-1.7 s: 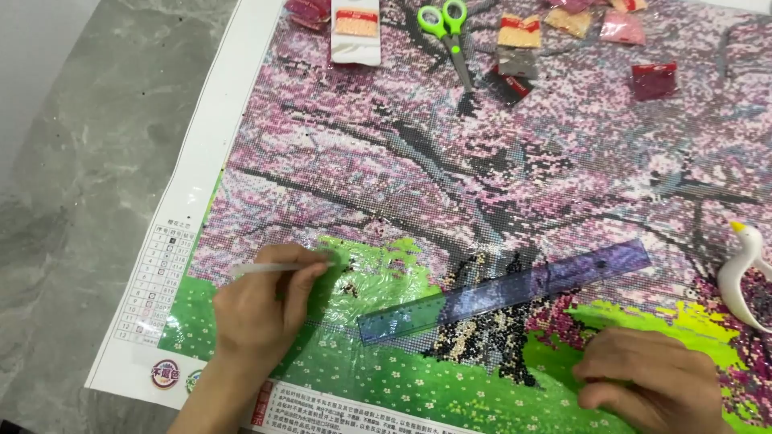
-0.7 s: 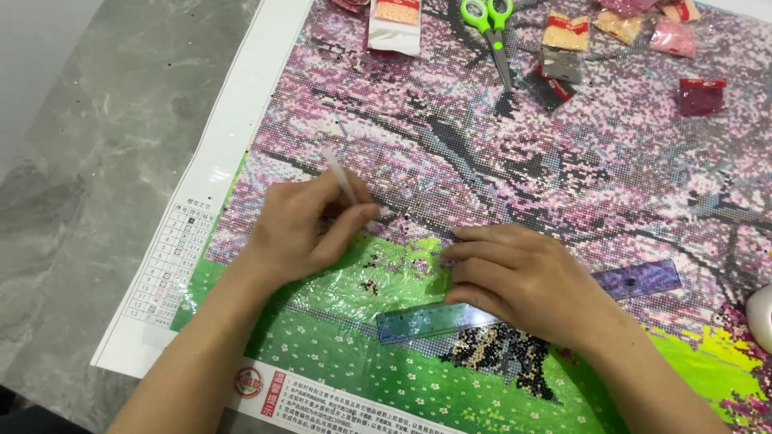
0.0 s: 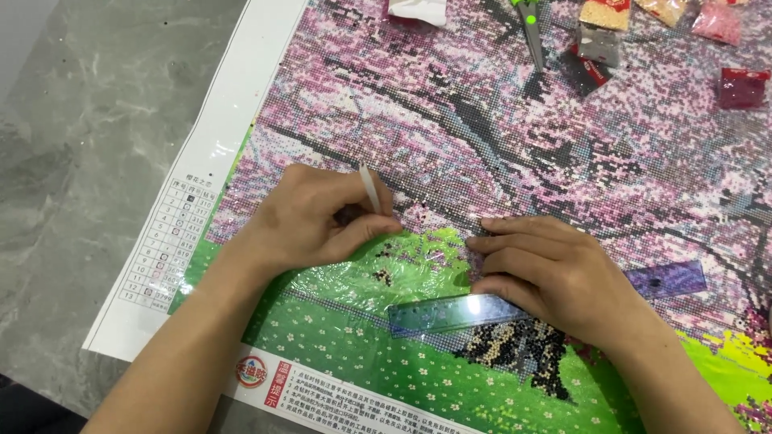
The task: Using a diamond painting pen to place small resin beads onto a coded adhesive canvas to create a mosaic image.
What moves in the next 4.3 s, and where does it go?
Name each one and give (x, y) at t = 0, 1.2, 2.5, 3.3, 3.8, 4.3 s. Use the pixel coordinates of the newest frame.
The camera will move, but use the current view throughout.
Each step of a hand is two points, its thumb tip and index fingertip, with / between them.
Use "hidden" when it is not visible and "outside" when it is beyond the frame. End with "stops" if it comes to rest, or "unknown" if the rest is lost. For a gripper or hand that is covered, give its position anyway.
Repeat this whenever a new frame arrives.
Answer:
translucent white diamond painting pen: (373, 195) (578, 179) (587, 272) (588, 270) (584, 265) (566, 264)
transparent blue plastic ruler: (549, 299) (531, 295) (495, 338) (479, 337) stops
left hand: (397, 228)/(387, 224) (618, 220)/(603, 221) (613, 299)/(602, 283) (614, 295)/(601, 275) (613, 291)/(596, 272) (602, 292)/(583, 271)
right hand: (477, 291)/(478, 270) (629, 337)/(647, 317) (609, 368)/(640, 364) (607, 360)/(639, 361) stops

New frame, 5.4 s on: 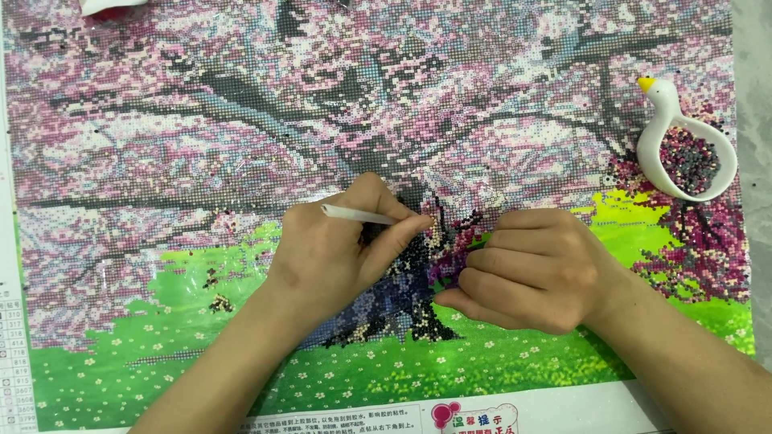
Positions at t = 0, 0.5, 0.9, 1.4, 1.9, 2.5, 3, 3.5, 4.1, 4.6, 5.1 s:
translucent white diamond painting pen: (372, 217) (372, 219) (373, 219) (353, 237) (383, 285) (390, 296) (395, 419) (201, 387) (6, 354) (58, 340) (17, 342)
left hand: (423, 227)/(392, 215) (427, 228)/(395, 219) (424, 227)/(396, 216) (423, 251)/(408, 241) (456, 303)/(432, 281) (446, 317)/(451, 279) (473, 361)/(473, 366) outside (74, 324)/(68, 323) (111, 320)/(104, 326) (92, 320)/(79, 320)
right hand: (432, 299)/(466, 279) (432, 300)/(466, 280) (430, 299)/(467, 281) (429, 292)/(451, 258) (450, 290)/(466, 259) (469, 287)/(490, 256) (536, 251)/(516, 237) (534, 246)/(533, 257) (504, 268)/(489, 251) (491, 275)/(483, 254) (475, 286)/(464, 267)

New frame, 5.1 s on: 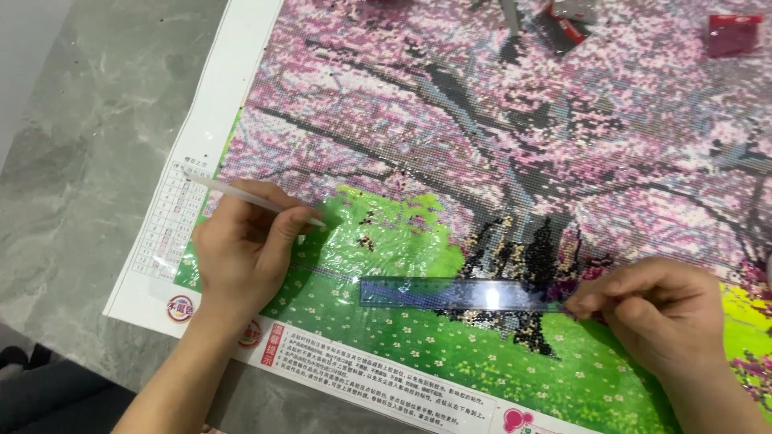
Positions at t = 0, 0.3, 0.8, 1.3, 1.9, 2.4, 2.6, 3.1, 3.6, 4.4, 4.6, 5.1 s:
translucent white diamond painting pen: (253, 199) (337, 150) (579, 135) (572, 203) (582, 225) (585, 231) (584, 234) (566, 205) (571, 202) (576, 199) stops
transparent blue plastic ruler: (507, 295) (507, 295) (510, 305) (537, 306) stops
left hand: (304, 207)/(291, 203) (385, 171)/(377, 167) (626, 176)/(608, 172) (606, 238)/(594, 218) (609, 254)/(598, 235) (609, 254)/(596, 237) (608, 254)/(592, 238) (602, 232)/(587, 217) (603, 229)/(589, 219) (602, 227)/(582, 225) (603, 228)/(580, 221) (602, 228)/(587, 220)
right hand: (623, 308)/(606, 292) (613, 299)/(600, 287) (593, 295)/(578, 291) (642, 245)/(635, 232) (629, 246)/(626, 235) (627, 245)/(625, 235) (636, 242)/(626, 236) (587, 275)/(589, 262) (589, 271)/(586, 253) (593, 268)/(588, 255) (592, 270)/(588, 256) (583, 275)/(582, 250)

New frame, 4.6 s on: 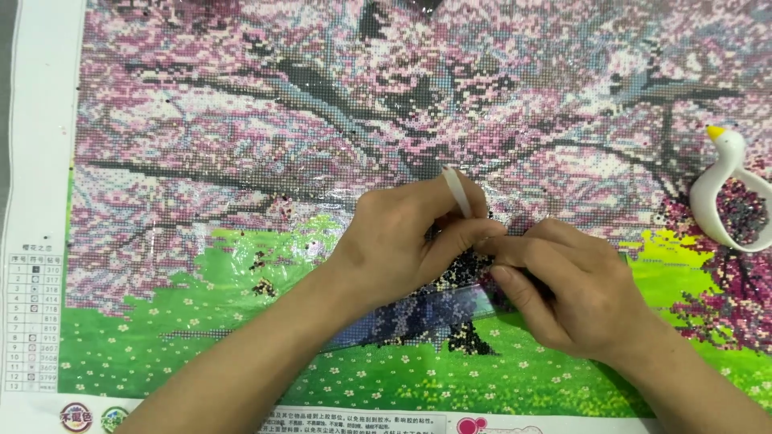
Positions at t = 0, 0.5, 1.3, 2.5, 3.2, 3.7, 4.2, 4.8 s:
translucent white diamond painting pen: (460, 197) (462, 196) (434, 201) (389, 156) (410, 167) (498, 307) (197, 184) (248, 177)
transparent blue plastic ruler: (469, 303) (469, 303) (469, 303) (448, 292) (462, 292) stops
left hand: (494, 226)/(471, 221) (493, 226)/(477, 219) (491, 236)/(479, 226) (428, 168)/(428, 174) (443, 177)/(435, 168) (529, 358)/(526, 328) (246, 193)/(261, 192) (267, 208)/(271, 217)
right hand: (499, 269)/(495, 252) (493, 275)/(486, 247) (504, 279)/(512, 267) (546, 273)/(575, 264) (771, 161)/(765, 133) (668, 218)/(741, 143) (671, 213)/(748, 160) (677, 202)/(739, 143)

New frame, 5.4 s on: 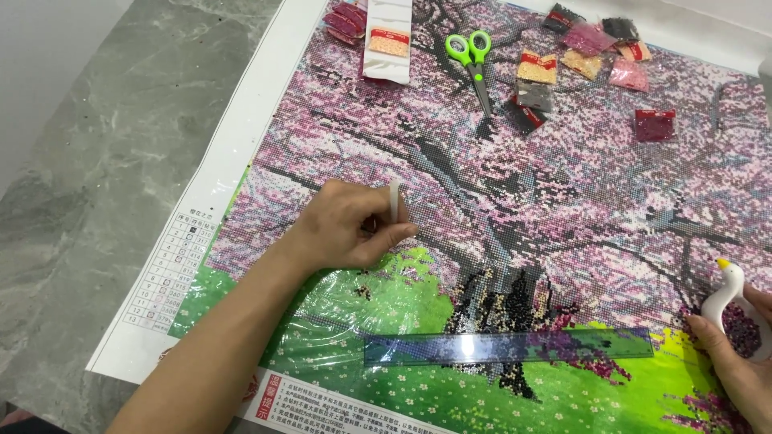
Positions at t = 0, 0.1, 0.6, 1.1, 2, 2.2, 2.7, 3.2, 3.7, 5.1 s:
translucent white diamond painting pen: (394, 206) (396, 207) (371, 187) (370, 179) (394, 209) (393, 210) (397, 211) (394, 209) stops
left hand: (411, 230)/(397, 236) (413, 232)/(397, 236) (408, 214)/(402, 226) (401, 205)/(398, 211) (411, 234)/(406, 236) (411, 234)/(400, 234) (408, 226)/(403, 236) stops

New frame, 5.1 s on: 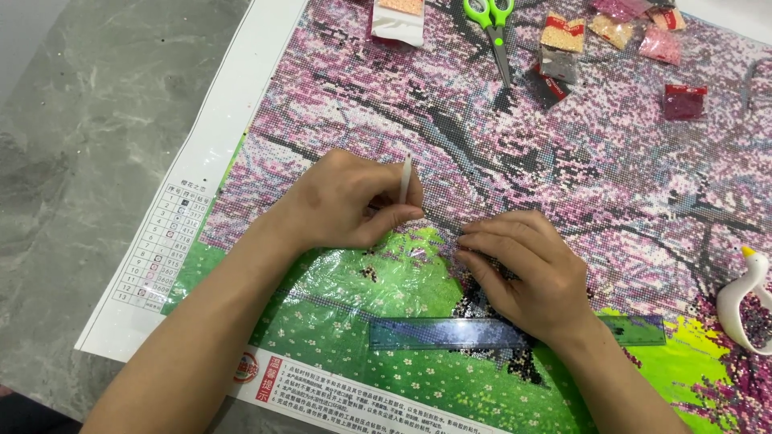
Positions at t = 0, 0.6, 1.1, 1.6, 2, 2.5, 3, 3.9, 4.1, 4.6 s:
translucent white diamond painting pen: (405, 184) (381, 155) (382, 157) (343, 122) (363, 159) (369, 162) (358, 158) (367, 163) (368, 162) (431, 211)
left hand: (417, 211)/(414, 215) (413, 189)/(409, 191) (414, 191)/(409, 189) (392, 135)/(392, 140) (427, 173)/(428, 159) (427, 179)/(436, 167) (416, 179)/(427, 162) (420, 192)/(437, 182) (424, 192)/(438, 184) (449, 245)/(447, 244)
right hand: (455, 254)/(460, 242) (455, 246)/(429, 229) (437, 241)/(400, 224) (466, 218)/(444, 182) (491, 230)/(457, 185) (493, 231)/(458, 190) (496, 230)/(459, 204) (483, 235)/(473, 243) (501, 225)/(485, 241) (441, 288)/(438, 278)

